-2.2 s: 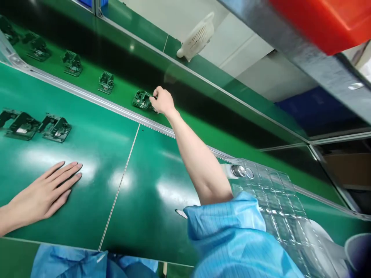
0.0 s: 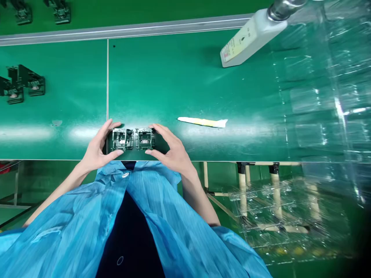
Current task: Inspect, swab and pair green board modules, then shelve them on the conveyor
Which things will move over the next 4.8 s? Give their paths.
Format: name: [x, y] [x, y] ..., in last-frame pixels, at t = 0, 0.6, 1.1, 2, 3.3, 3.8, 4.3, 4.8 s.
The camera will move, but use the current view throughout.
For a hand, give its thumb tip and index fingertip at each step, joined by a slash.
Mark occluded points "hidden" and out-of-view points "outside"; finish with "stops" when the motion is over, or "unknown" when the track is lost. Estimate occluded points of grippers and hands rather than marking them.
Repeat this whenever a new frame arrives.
green board module: [145, 139] [137, 136] [139, 134] [122, 136] [135, 143] [145, 143] [142, 144] [141, 144]
green board module: [122, 139] [123, 138] [122, 137] [111, 143] [116, 145] [121, 148] stops
left hand: [122, 151]/[113, 118] [114, 134]/[115, 118] [115, 130]/[115, 118] [114, 150]/[111, 122] [119, 153]/[117, 123] [126, 165]/[121, 124] [120, 159]/[117, 126] [123, 161]/[115, 126]
right hand: [144, 149]/[145, 122] [137, 147]/[140, 123] [139, 145]/[142, 121] [127, 144]/[121, 125] [131, 153]/[132, 130] [139, 153]/[147, 125] [138, 157]/[145, 128] [138, 157]/[143, 128]

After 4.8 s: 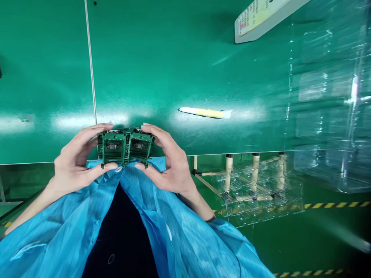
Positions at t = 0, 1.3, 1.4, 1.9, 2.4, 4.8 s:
green board module: [140, 147] [139, 141] [141, 138] [170, 120] [155, 117] hidden
green board module: [113, 147] [113, 143] [111, 141] [93, 120] [89, 118] outside
left hand: [118, 167]/[105, 127] [111, 161]/[107, 126] [110, 159]/[102, 121] [76, 130]/[66, 130] [70, 129]/[45, 101] unknown
right hand: [136, 162]/[142, 127] [130, 162]/[132, 122] [135, 158]/[134, 123] [165, 151]/[155, 163] [152, 133]/[169, 103] outside

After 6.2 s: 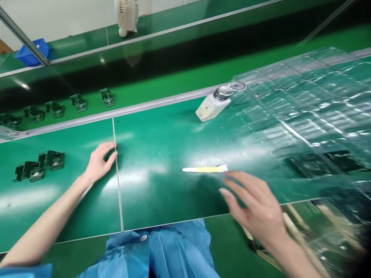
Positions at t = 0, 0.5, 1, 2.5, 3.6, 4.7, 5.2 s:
green board module: [107, 97] [108, 93] hidden [152, 197] [146, 213] [155, 209] [156, 213]
green board module: [78, 102] [78, 102] hidden [120, 189] [123, 207] [133, 212] [133, 216]
left hand: [116, 149]/[117, 145] [112, 93]/[104, 91] unknown
right hand: [221, 186]/[216, 182] [174, 199]/[169, 195] [172, 199]/[166, 196] [151, 207]/[155, 179] [142, 228]/[144, 195] [148, 225]/[155, 189] [147, 231]/[156, 193]

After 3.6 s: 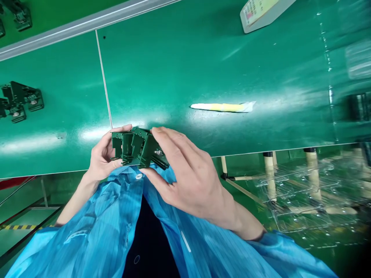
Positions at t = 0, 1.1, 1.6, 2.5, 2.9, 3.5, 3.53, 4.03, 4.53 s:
green board module: [147, 149] [160, 147] [161, 151] [160, 155] [160, 154] [158, 155] [158, 154] [155, 153] [156, 141]
green board module: [122, 146] [131, 150] [131, 154] [131, 163] [130, 156] [131, 155] [131, 155] [130, 153] [130, 144]
left hand: [126, 163]/[121, 129] [135, 177]/[129, 131] [134, 176]/[130, 135] [138, 184]/[133, 144] [135, 179]/[123, 139] [138, 174]/[126, 138] [138, 175]/[126, 138] [137, 170]/[125, 136] [134, 169]/[120, 121]
right hand: [143, 165]/[146, 131] [151, 163]/[161, 128] [149, 168]/[163, 132] [148, 174]/[164, 137] [151, 170]/[167, 139] [148, 171]/[162, 140] [148, 171]/[161, 140] [149, 166]/[158, 137] [195, 131]/[203, 99]

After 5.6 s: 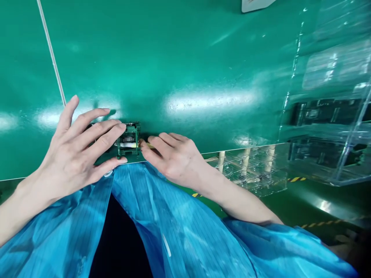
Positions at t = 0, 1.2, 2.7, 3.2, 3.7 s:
green board module: [129, 139] [129, 137] [118, 156] [153, 174] hidden
green board module: [96, 137] [96, 137] [90, 149] [77, 146] [56, 141]
yellow and white swab stick: [145, 145] [199, 112] [199, 112] [199, 112] hidden
right hand: [152, 145]/[144, 143] [177, 146]/[191, 106] [118, 166]/[118, 134] [155, 216]/[134, 223] unknown

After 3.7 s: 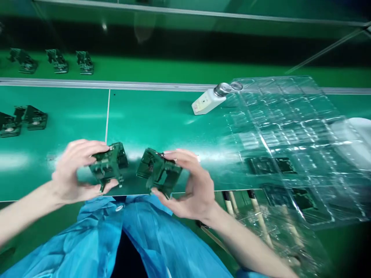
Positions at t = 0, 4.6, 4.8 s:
green board module: [159, 171] [313, 173] hidden
green board module: [109, 164] [329, 205] hidden
right hand: [156, 184]/[167, 165] [339, 202]/[327, 206] [308, 188]/[290, 189]

